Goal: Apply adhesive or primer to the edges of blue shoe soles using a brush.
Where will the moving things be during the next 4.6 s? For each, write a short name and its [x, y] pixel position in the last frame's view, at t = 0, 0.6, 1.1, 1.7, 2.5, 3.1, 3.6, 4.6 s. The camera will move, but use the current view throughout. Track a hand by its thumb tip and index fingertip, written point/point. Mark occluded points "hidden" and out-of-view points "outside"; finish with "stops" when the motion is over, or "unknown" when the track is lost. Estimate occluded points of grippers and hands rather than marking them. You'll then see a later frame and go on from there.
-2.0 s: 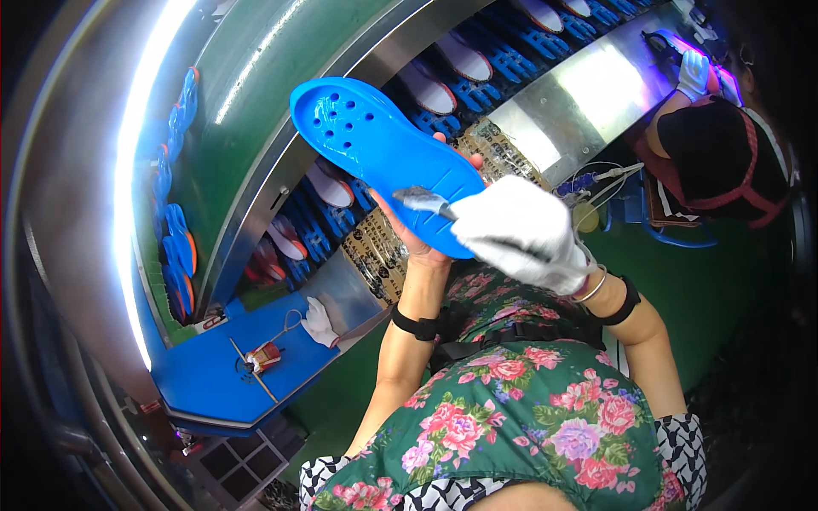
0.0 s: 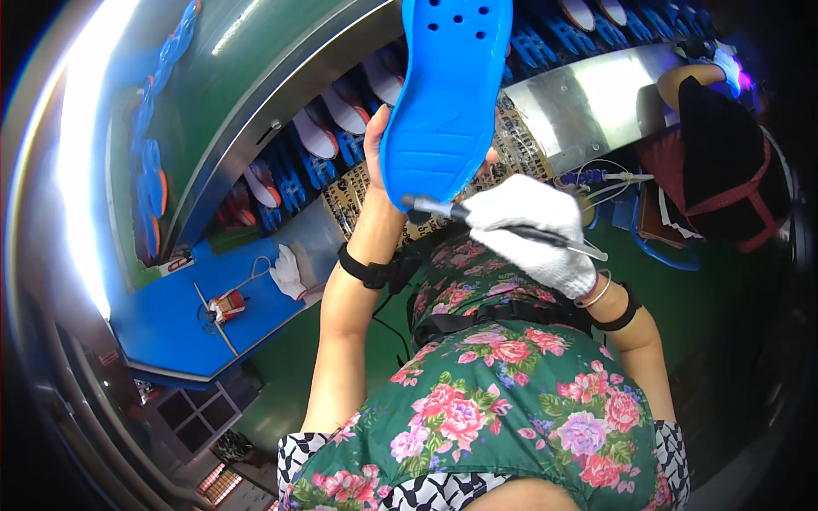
blue shoe sole with orange trim: [444, 96] [308, 133] [175, 129] stops
black-handled glue brush: [479, 218] [466, 150] [486, 168] [555, 185] [519, 178] [466, 172] [489, 114] [485, 190]
blue shoe sole with orange trim: hidden hidden hidden hidden [337, 86] [436, 171] [465, 168] [441, 161]
left hand: [364, 106]/[467, 91] [245, 197]/[338, 110] [207, 117]/[236, 83] outside [345, 136]/[307, 102] [355, 189]/[443, 141] [392, 178]/[463, 128] [370, 173]/[432, 124]
right hand: [480, 235]/[480, 221] [486, 167]/[479, 149] [500, 174]/[495, 160] [563, 190]/[563, 178] [532, 180]/[527, 162] [483, 194]/[484, 174] [504, 192]/[493, 145] [490, 217]/[489, 199]

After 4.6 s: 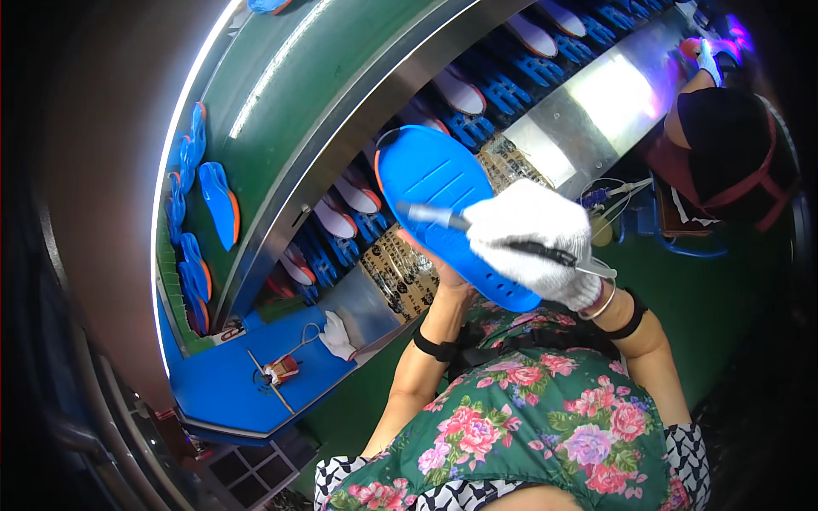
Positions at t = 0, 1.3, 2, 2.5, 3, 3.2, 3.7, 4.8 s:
black-handled glue brush: [476, 230] [481, 267] [486, 270] [482, 301] [506, 217] [509, 201] [547, 234] [506, 220]
blue shoe sole with orange trim: [450, 215] [405, 209] [412, 195] [443, 198] [446, 208] [469, 217] [488, 201] [486, 201]
left hand: [393, 236]/[437, 185] [353, 238]/[434, 194] [348, 200]/[441, 169] [370, 176]/[468, 165] [404, 190]/[462, 179] [441, 208]/[470, 192] [425, 228]/[484, 199] [462, 231]/[509, 204]
right hand: [486, 249]/[478, 236] [486, 282]/[485, 270] [493, 283]/[492, 276] [495, 319]/[483, 315] [518, 225]/[509, 213] [510, 214]/[504, 199] [549, 250]/[549, 238] [517, 258]/[504, 237]

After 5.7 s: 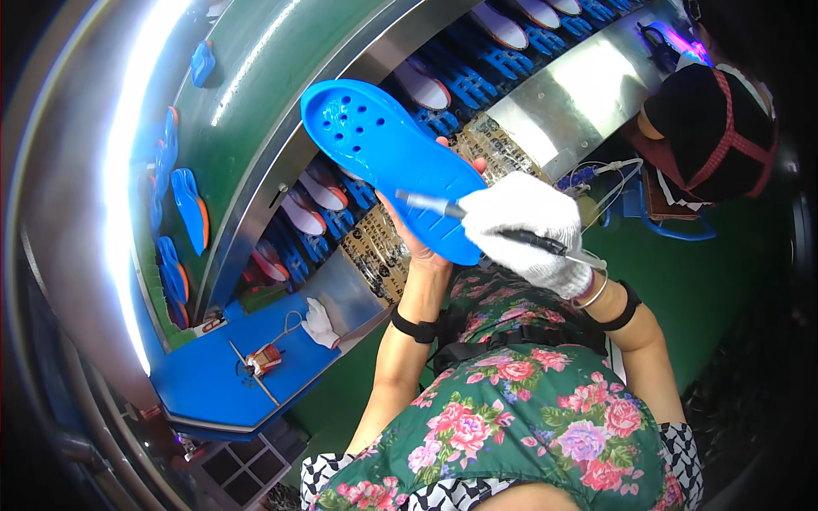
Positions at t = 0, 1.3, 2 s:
black-handled glue brush: [470, 217] [478, 249] [478, 264]
blue shoe sole with orange trim: [396, 169] [414, 143] [440, 141]
left hand: [366, 192]/[439, 142] [358, 171]/[438, 127] [375, 152]/[456, 131]
right hand: [480, 232]/[477, 224] [490, 261]/[490, 252] [492, 284]/[480, 276]

